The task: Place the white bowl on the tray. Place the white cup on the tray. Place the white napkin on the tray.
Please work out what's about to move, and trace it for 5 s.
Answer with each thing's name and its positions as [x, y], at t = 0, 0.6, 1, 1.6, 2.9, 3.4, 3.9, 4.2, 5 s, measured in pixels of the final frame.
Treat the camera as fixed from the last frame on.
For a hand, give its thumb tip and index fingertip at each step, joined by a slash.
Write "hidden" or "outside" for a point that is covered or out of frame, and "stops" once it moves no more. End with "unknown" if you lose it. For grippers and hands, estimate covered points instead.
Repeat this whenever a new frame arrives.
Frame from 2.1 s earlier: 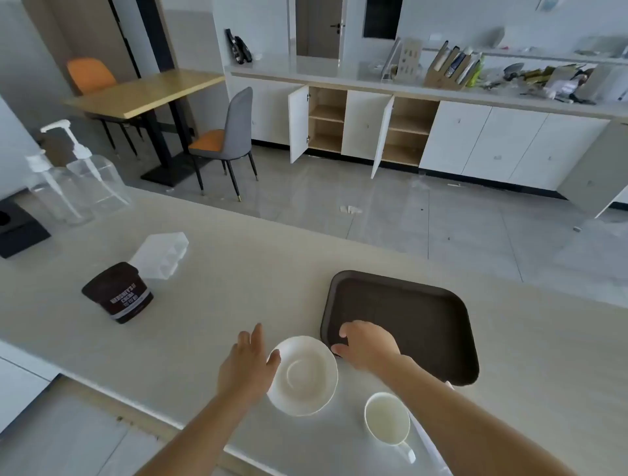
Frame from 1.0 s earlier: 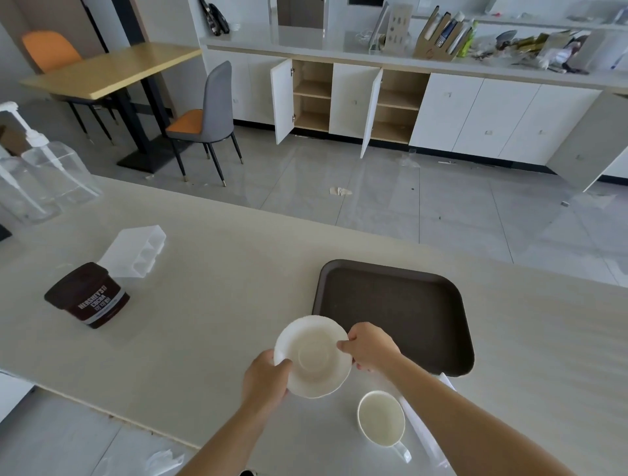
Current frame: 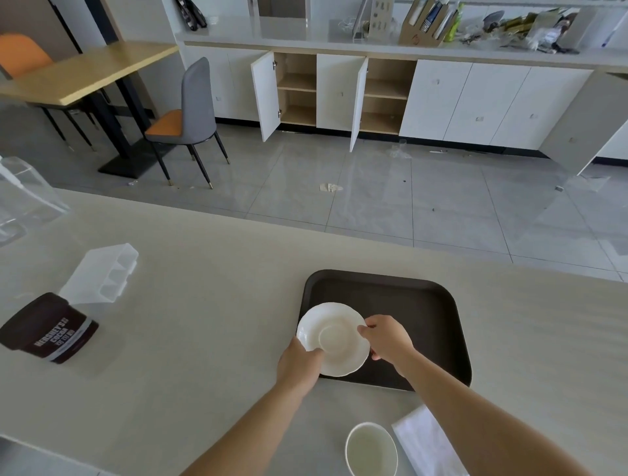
white cup with handle: [371, 451] [371, 451] [371, 451] [372, 453] [394, 349] stops
folded white napkin: [428, 444] [428, 444] [428, 444] [428, 444] [428, 444] [428, 444] [428, 450] [462, 409] [448, 361]
left hand: [318, 355]/[320, 346] [273, 371]/[266, 347] [277, 379]/[265, 357] stops
right hand: [362, 326]/[361, 327] [379, 347]/[377, 339] [396, 406]/[391, 415] outside/[395, 469] [423, 358]/[425, 347] [453, 419]/[468, 406] [443, 435]/[457, 448] [480, 391]/[490, 403] [459, 358]/[466, 341]

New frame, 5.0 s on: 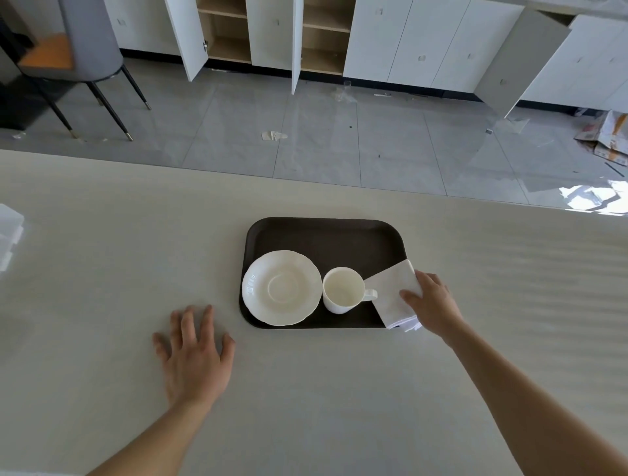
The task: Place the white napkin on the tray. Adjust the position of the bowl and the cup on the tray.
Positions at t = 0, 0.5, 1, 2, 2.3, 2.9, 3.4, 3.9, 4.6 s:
white shallow bowl: [282, 288] [282, 288] [282, 288] [284, 257] [283, 250] [280, 247] stops
right hand: [406, 292]/[412, 275] [382, 254]/[384, 245] [315, 254]/[321, 260] [320, 248]/[318, 248] [318, 247]/[318, 247] [316, 251]/[317, 249] [314, 252]/[316, 248] [312, 253]/[314, 250] [350, 245]/[346, 247]

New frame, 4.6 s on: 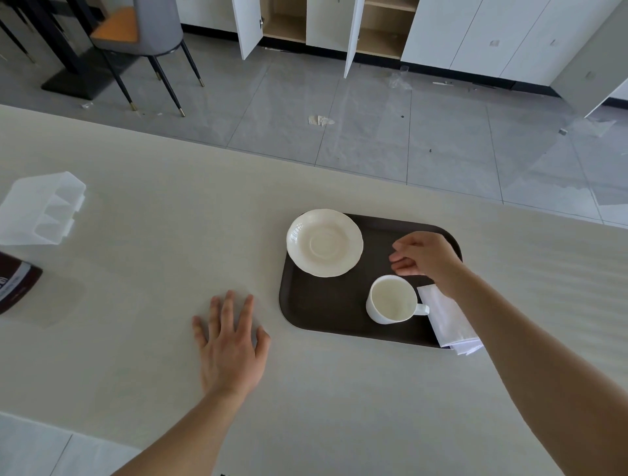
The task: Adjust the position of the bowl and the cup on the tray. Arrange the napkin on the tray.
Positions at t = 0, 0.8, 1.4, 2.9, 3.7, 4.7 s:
white cup with handle: [391, 299] [390, 298] [393, 255] [388, 244] stops
right hand: [401, 250]/[397, 252] [419, 307]/[416, 310] [410, 273]/[409, 281] [379, 261]/[385, 275] [447, 291]/[448, 290] [480, 302]/[479, 285]

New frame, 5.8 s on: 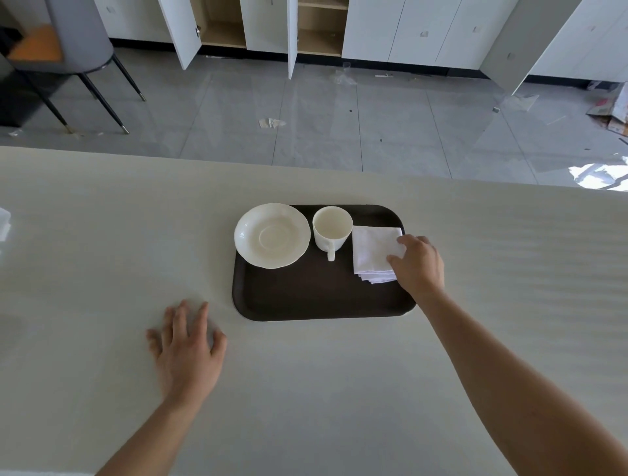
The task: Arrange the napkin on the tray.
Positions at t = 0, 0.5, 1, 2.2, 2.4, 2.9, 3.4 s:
folded white napkin: [378, 253] [392, 250] [402, 246] [401, 225] stops
left hand: [218, 331]/[208, 310] [374, 292]/[366, 263] [364, 286]/[362, 278] [355, 274]/[360, 270] [357, 277]/[362, 272] [371, 266]/[364, 259] [378, 274]/[369, 247]
right hand: [392, 257]/[401, 240] [395, 266]/[397, 249] [402, 275]/[399, 259] [395, 257]/[397, 246] [395, 256]/[397, 246] [394, 257]/[396, 250] [403, 259]/[394, 244]

